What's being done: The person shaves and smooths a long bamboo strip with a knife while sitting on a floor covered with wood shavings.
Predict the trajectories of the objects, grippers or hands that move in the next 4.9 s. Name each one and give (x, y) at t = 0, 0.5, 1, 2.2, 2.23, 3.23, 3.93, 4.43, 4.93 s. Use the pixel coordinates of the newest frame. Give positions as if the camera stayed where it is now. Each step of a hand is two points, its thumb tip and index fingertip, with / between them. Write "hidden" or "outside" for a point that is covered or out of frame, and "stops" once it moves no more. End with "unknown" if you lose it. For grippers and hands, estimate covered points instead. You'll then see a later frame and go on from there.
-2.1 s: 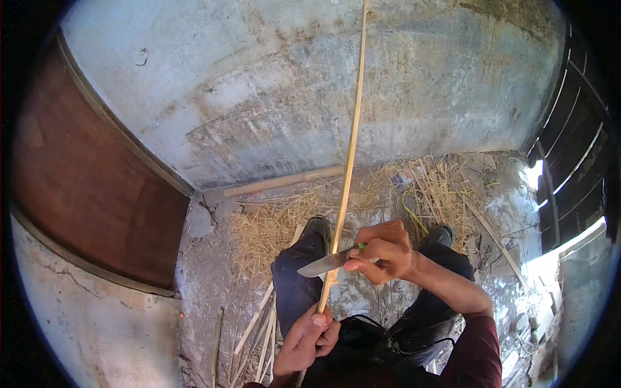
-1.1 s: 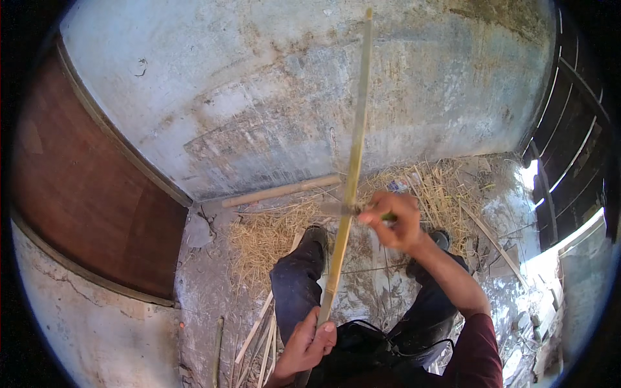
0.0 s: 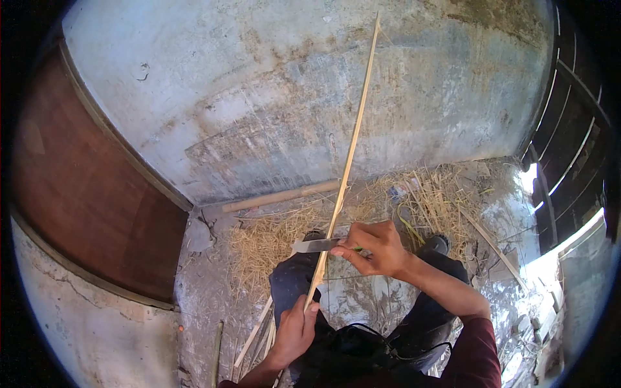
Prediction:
long bamboo strip: (343, 184) (340, 180) (344, 171) (343, 189) (342, 189) (340, 173) (334, 172) stops
knife with green handle: (331, 245) (354, 201) (368, 202) (368, 202) (364, 197) (323, 255) (352, 206) (326, 252) (320, 264)
left hand: (316, 304)/(312, 306) (309, 309)/(308, 313) (316, 306)/(312, 309) (328, 284)/(329, 287) (327, 284)/(328, 287) (328, 271)/(325, 261) (318, 272)/(321, 280) stops
right hand: (336, 251)/(350, 247) (361, 201)/(375, 203) (362, 214)/(374, 191) (364, 209)/(370, 191) (368, 206)/(373, 190) (334, 266)/(339, 258) (355, 220)/(362, 217) (337, 259)/(346, 253) (333, 271)/(341, 264)

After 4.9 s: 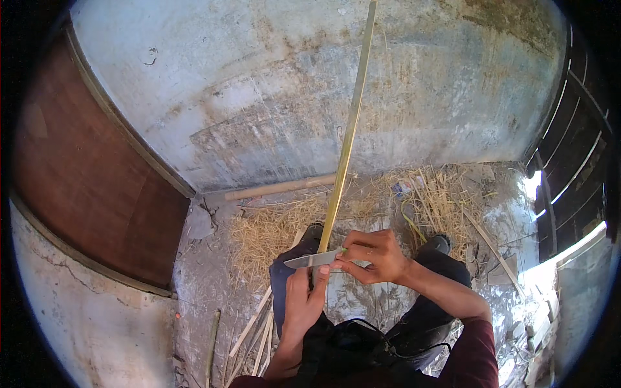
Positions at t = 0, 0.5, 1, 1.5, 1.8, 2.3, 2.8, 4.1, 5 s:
knife with green handle: (325, 258) (324, 261) (324, 259) (324, 254) (324, 252) (325, 250) (366, 188) (322, 255) (332, 241)
left hand: (324, 265)/(322, 270) (317, 263)/(318, 282) (316, 261)/(317, 282) (315, 263)/(321, 272) (323, 264)/(319, 260) (324, 261)/(320, 259) (327, 274)/(325, 280) (310, 260)/(325, 277) (323, 267)/(324, 275)
right hand: (337, 266)/(346, 259) (336, 269)/(346, 263) (337, 268)/(346, 261) (337, 263)/(347, 257) (337, 262)/(348, 256) (337, 258)/(344, 253) (366, 201)/(376, 203) (333, 262)/(344, 260) (340, 250)/(352, 245)

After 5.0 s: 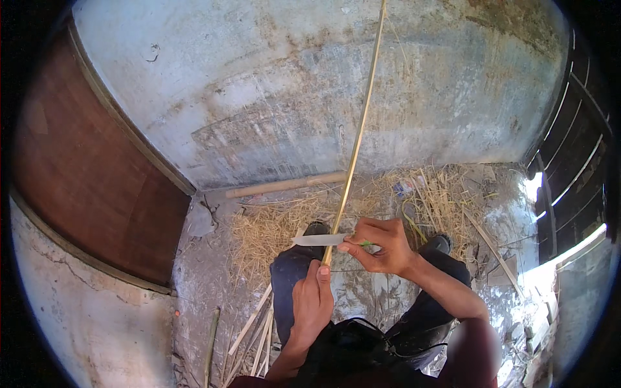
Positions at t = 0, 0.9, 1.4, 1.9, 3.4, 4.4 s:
long bamboo strip: (352, 167) (349, 167) (348, 166) (350, 171) (372, 186) (384, 191)
knife with green handle: (335, 240) (326, 240) (333, 229) (340, 223) (386, 168) (416, 144)
left hand: (324, 265)/(325, 273) (325, 261)/(322, 265) (324, 259)/(321, 263) (326, 266)/(322, 270) (326, 286)/(324, 293) (327, 299)/(321, 303)
right hand: (342, 248)/(354, 244) (334, 248)/(344, 246) (345, 232)/(355, 232) (351, 226)/(359, 225) (389, 177)/(401, 180) (419, 149)/(427, 158)

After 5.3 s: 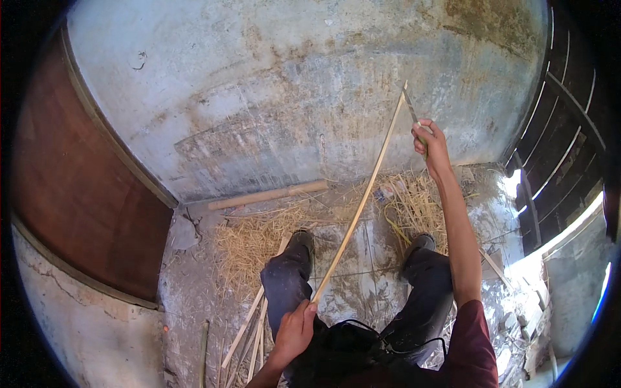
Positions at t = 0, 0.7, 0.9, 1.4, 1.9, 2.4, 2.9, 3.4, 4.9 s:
long bamboo strip: (364, 201) (342, 197) (318, 191) (327, 181) (342, 181) (344, 181) (338, 181) (335, 182) (340, 196)
knife with green handle: (414, 118) (363, 181) (402, 174) (328, 245) (326, 239) (330, 230) (330, 222) (338, 209) (367, 136)
left hand: (313, 306)/(312, 311) (308, 286)/(313, 300) (294, 279)/(303, 296) (301, 276)/(308, 295) (309, 283)/(314, 299) (315, 284)/(317, 293) (312, 282)/(315, 289) (309, 283)/(312, 290) (303, 315)/(305, 315)
right hand: (418, 125)/(417, 126) (375, 184)/(377, 186) (402, 175)/(407, 175) (342, 249)/(349, 239) (335, 251)/(346, 240) (340, 240)/(352, 236) (340, 229)/(352, 228) (344, 213)/(355, 212) (369, 140)/(382, 144)

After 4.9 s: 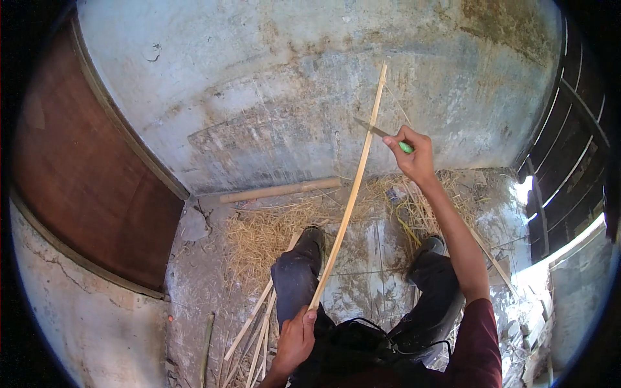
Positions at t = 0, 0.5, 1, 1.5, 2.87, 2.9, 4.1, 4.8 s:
long bamboo strip: (354, 194) (358, 204) (358, 198) (360, 196) (338, 170) (335, 170) (337, 166) (334, 163)
knife with green handle: (383, 135) (402, 105) (420, 127) (372, 194) (364, 228) (360, 231) stops
left hand: (311, 312)/(313, 312) (308, 319)/(310, 323) (309, 309)/(310, 320) (318, 280)/(331, 301) (323, 274)/(322, 277) (321, 273)/(320, 276) (314, 280)/(318, 285) (312, 278)/(316, 286)
right hand: (385, 139)/(398, 144) (403, 106)/(414, 114) (426, 118)/(427, 130) (379, 198)/(382, 189) (372, 237)/(376, 223) (370, 241)/(374, 229) (367, 238)/(374, 237) (368, 234)/(371, 233)

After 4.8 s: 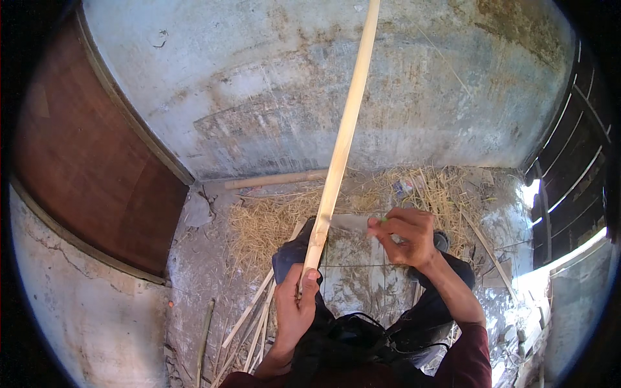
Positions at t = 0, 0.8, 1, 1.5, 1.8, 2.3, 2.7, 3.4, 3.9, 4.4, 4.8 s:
long bamboo strip: (341, 153) (355, 161) (348, 154) (356, 155) (356, 157) (354, 157) (356, 158) (363, 177) (372, 190) (352, 184) (332, 173)
knife with green handle: (362, 222) (417, 164) (395, 202) (376, 209) (377, 208) (375, 205) (383, 193) (407, 154) (430, 118) (417, 157) (405, 188)
left hand: (312, 271)/(316, 279) (316, 282)/(321, 290) (313, 276)/(318, 285) (316, 280)/(320, 288) (317, 283)/(319, 290) (314, 281)/(317, 289) (313, 284)/(316, 293) (314, 299)/(315, 308) (311, 314)/(311, 322) (310, 303)/(308, 309) (305, 285)/(309, 297)
right hand: (372, 229)/(375, 228) (420, 173)/(423, 177) (397, 210)/(401, 208) (384, 218)/(387, 214) (383, 217)/(388, 214) (380, 212)/(387, 210) (389, 198)/(395, 197) (410, 161)/(414, 163) (430, 124)/(434, 127) (435, 186)/(439, 179) (402, 194)/(408, 184)

